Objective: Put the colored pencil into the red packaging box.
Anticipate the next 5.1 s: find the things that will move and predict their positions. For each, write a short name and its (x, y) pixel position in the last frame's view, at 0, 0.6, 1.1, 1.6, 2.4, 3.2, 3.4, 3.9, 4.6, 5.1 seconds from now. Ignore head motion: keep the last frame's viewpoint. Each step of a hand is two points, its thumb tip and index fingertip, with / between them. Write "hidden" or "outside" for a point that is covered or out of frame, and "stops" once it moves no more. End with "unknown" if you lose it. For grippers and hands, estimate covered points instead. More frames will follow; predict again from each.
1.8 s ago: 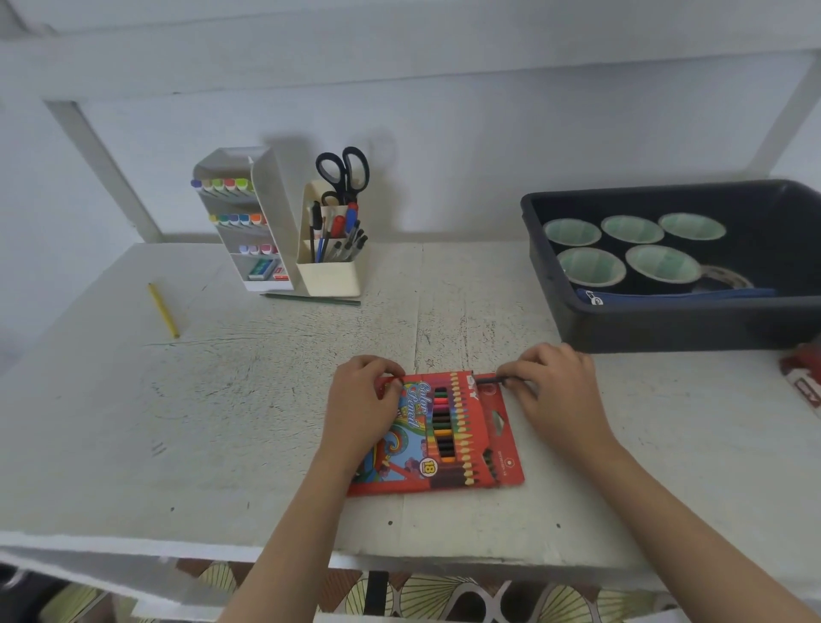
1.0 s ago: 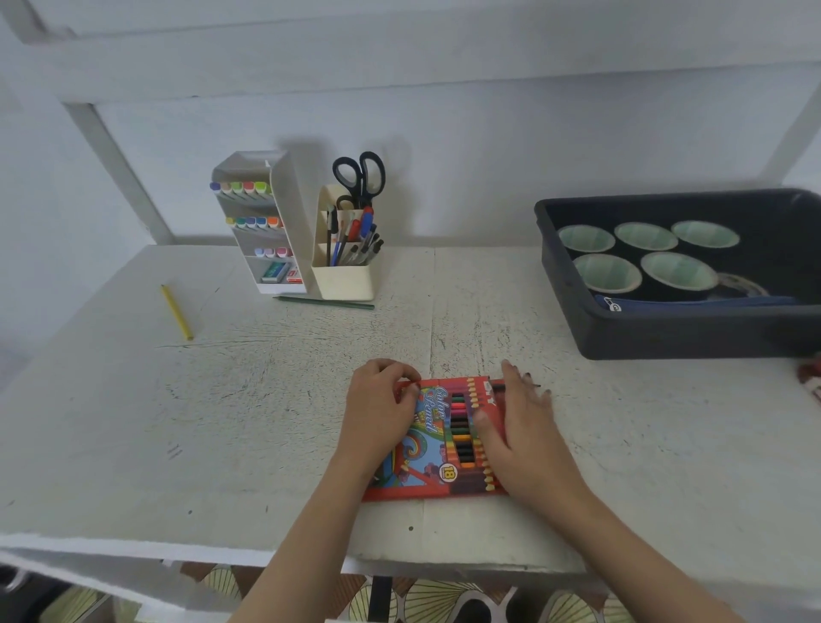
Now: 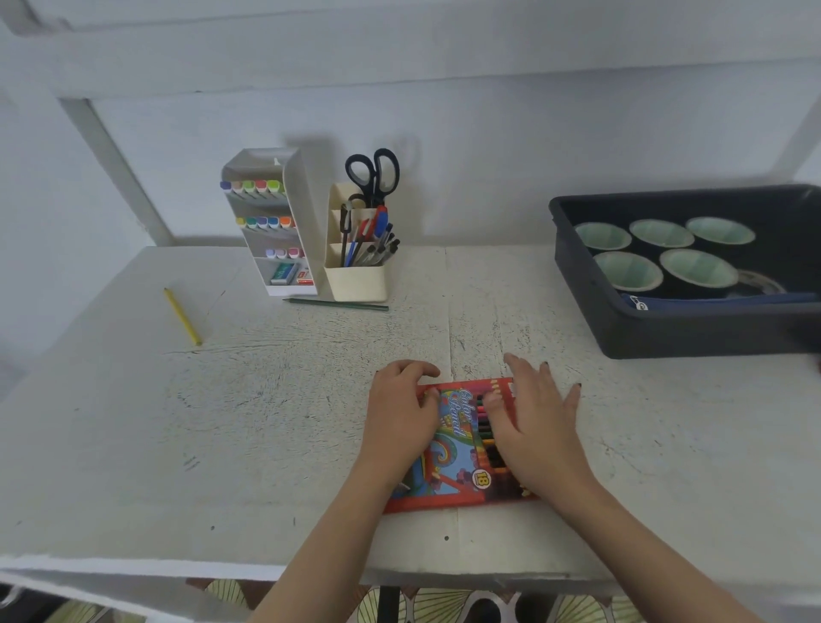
dark green colored pencil: (336, 304) (340, 303) (360, 306) (436, 292) (562, 369) (565, 379) (561, 379) (525, 382) hidden hidden
left hand: (428, 383)/(437, 367) (322, 317)/(319, 286) (339, 311)/(345, 295) (437, 299)/(440, 296) (537, 382)/(539, 358) (448, 397)/(449, 375) (448, 396)/(449, 374) (451, 397)/(451, 371) stops
right hand: (488, 385)/(506, 346) (385, 303)/(389, 305) (387, 304)/(385, 302) (458, 334)/(448, 307) (591, 393)/(575, 378) (603, 380)/(582, 376) (597, 377)/(577, 373) (538, 377)/(528, 359) (483, 414)/(493, 357) (499, 397)/(530, 349)

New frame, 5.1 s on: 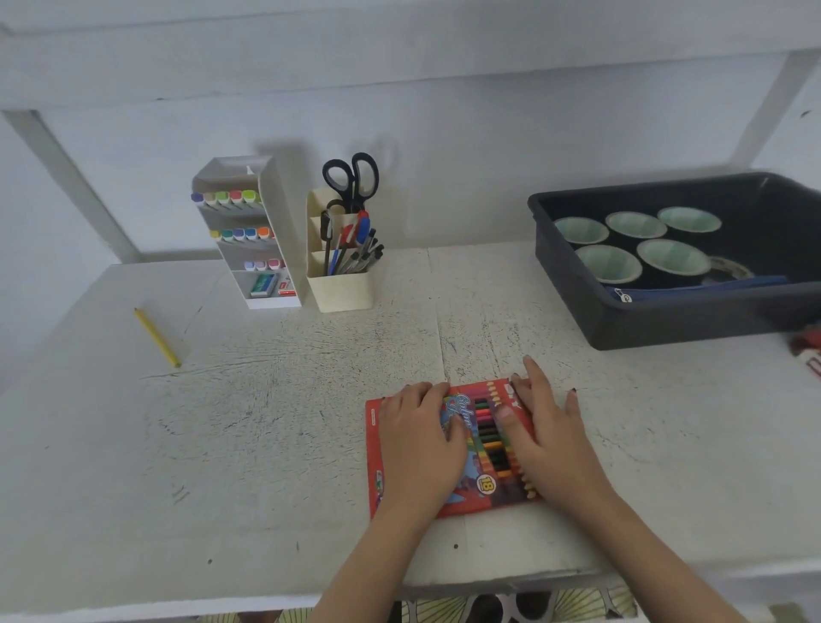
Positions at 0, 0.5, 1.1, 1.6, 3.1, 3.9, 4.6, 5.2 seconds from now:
red colored pencil box: (472, 450) (459, 453) (478, 445) (478, 445) (469, 461) (456, 455) stops
yellow colored pencil: (156, 338) (156, 338) (156, 338) (150, 336) (542, 383) (555, 393) (555, 382) (548, 383)
left hand: (455, 405)/(445, 371) (415, 390)/(423, 363) (282, 371)/(286, 351) (161, 330)/(140, 360) (465, 381)/(472, 362) (480, 387)/(484, 377) stops
right hand: (498, 399)/(524, 348) (457, 394)/(456, 358) (321, 366)/(309, 357) (179, 358)/(190, 364) (574, 392)/(561, 388) (585, 385)/(565, 386) (597, 374)/(581, 374) (587, 370)/(562, 373)

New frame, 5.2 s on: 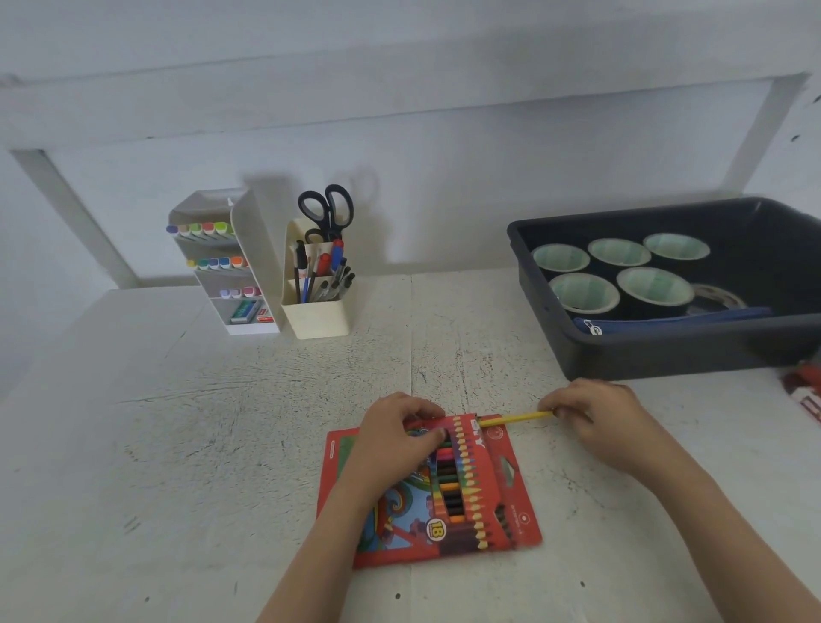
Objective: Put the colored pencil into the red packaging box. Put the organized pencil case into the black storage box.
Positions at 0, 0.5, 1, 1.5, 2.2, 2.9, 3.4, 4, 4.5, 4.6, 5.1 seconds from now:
red colored pencil box: (427, 489) (427, 492) (428, 491) (431, 488) (430, 489) (426, 491) (414, 471) (582, 499) (678, 516) (673, 510) (650, 508)
left hand: (444, 426)/(446, 412) (448, 425)/(448, 414) (445, 425)/(447, 412) (447, 424)/(449, 411) (445, 426)/(447, 412) (436, 443)/(429, 424) (408, 413)/(403, 410) (548, 459)/(541, 425) (704, 465)/(682, 431) (708, 464)/(686, 432) (716, 447)/(672, 392)
right hand: (557, 405)/(532, 408) (480, 415)/(476, 415) (448, 450)/(469, 385) (454, 445)/(489, 388) (448, 450)/(496, 383) (472, 459)/(498, 401) (489, 455)/(525, 404) (658, 481)/(662, 454) (802, 483)/(802, 448) (801, 478)/(795, 442) (802, 458)/(795, 414)

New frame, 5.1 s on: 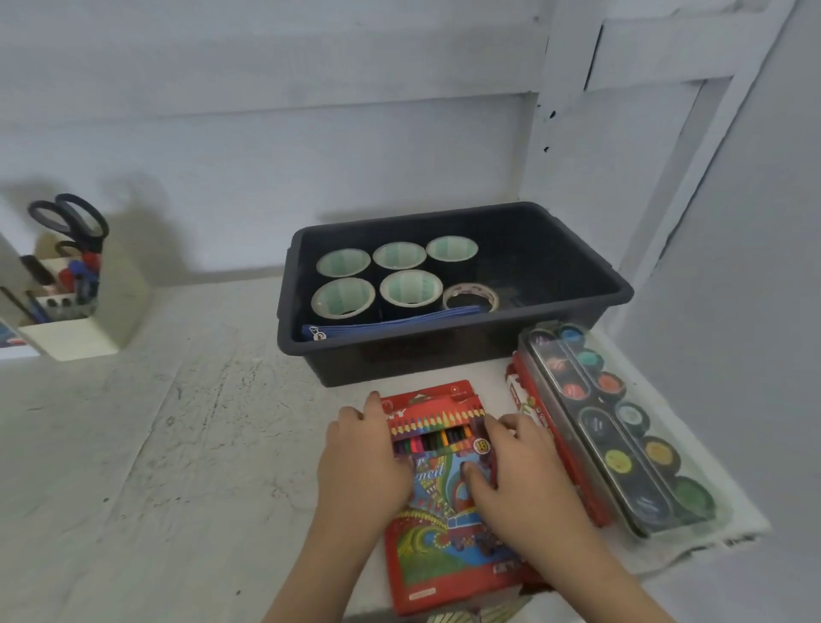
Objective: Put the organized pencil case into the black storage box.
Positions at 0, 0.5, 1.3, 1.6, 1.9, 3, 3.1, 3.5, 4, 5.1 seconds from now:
red colored pencil box: (449, 495) (432, 490) stops
clear watercolor palette case: (613, 424) (604, 423) (660, 379) (582, 257) (540, 247) (520, 276) (520, 275) (520, 277) (535, 274) (535, 274)
red and blue watercolor box: (559, 443) (559, 443) (559, 443) (559, 443) (559, 443) (559, 443) (559, 443) (559, 443) (559, 443) (624, 429)
left hand: (409, 440)/(383, 392) (570, 408)/(538, 377) (633, 362)/(634, 350) (567, 239)/(561, 236) (526, 239)/(523, 239) (515, 288)/(504, 277) (515, 289)/(505, 280) (514, 289)/(503, 280) (528, 267)/(522, 251) (577, 428)/(571, 440)
right hand: (461, 444)/(474, 403) (598, 368)/(608, 343) (646, 321)/(652, 376) (579, 221)/(579, 244) (535, 221)/(542, 236) (525, 277)/(533, 275) (527, 276)/(534, 274) (529, 278)/(535, 275) (548, 245)/(548, 248) (624, 395)/(632, 375)

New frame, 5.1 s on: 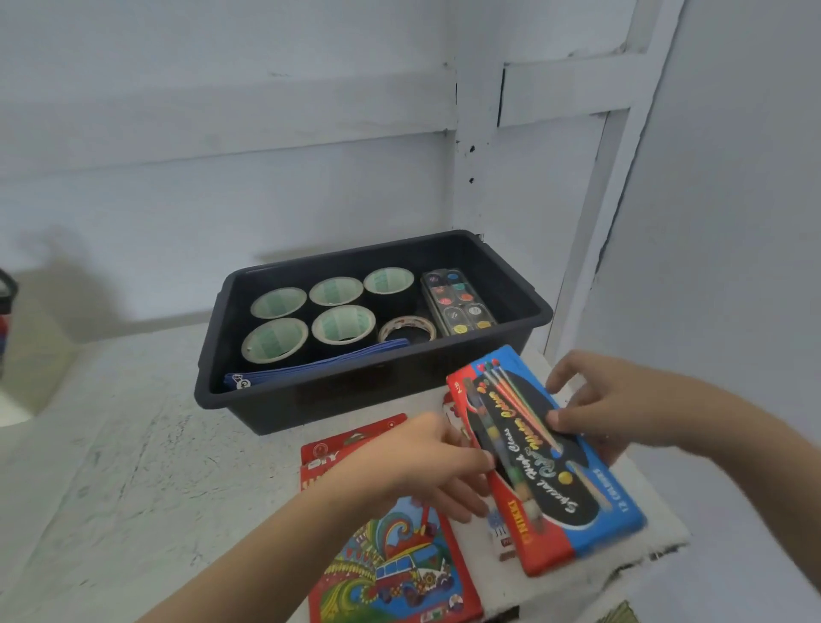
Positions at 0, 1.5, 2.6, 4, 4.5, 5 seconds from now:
red colored pencil box: (385, 540) (385, 540) (391, 531) (440, 282) (445, 297) (444, 297)
red and blue watercolor box: (539, 453) (453, 294) (451, 300) hidden hidden hidden
left hand: (495, 458)/(490, 470) (451, 318)/(443, 317) (328, 513)/(302, 545) (394, 282)/(396, 277) (429, 310)/(421, 302) (429, 308)/(415, 289)
right hand: (534, 419)/(542, 398) (449, 315)/(461, 296) (398, 461)/(426, 478) (468, 279)/(473, 279) (462, 295)/(474, 287) (455, 298)/(473, 290)

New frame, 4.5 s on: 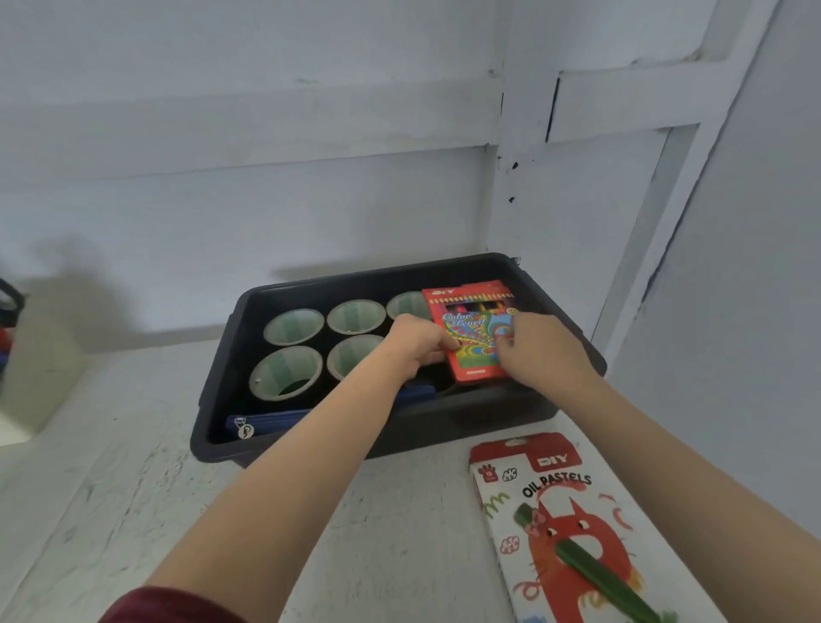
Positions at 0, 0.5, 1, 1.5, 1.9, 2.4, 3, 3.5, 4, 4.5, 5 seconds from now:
white oil pastels box: (571, 540) (571, 540) (571, 540) (571, 549) (573, 534) (543, 346) (487, 331) (486, 331) (493, 331) stops
black storage box: (395, 360) (395, 360) (395, 360) (395, 360) (395, 360) (395, 360) (395, 360) (395, 360) (407, 367) (384, 368) (238, 383)
left hand: (459, 348)/(449, 335) (459, 346)/(444, 321) (521, 434)/(499, 447) (528, 527)/(503, 529) (532, 529)/(491, 532) (478, 330)/(454, 320) (451, 324)/(443, 322) (457, 327)/(444, 322) (264, 341)/(246, 315) (208, 393)/(209, 401) (60, 408)/(46, 402)
right hand: (498, 334)/(512, 324) (490, 337)/(509, 326) (513, 366)/(533, 391) (563, 472)/(600, 509) (570, 461)/(603, 488) (564, 323)/(579, 323) (506, 335)/(519, 322) (505, 334)/(515, 315) (556, 323)/(565, 325) (542, 347)/(539, 350) (415, 362)/(418, 361)

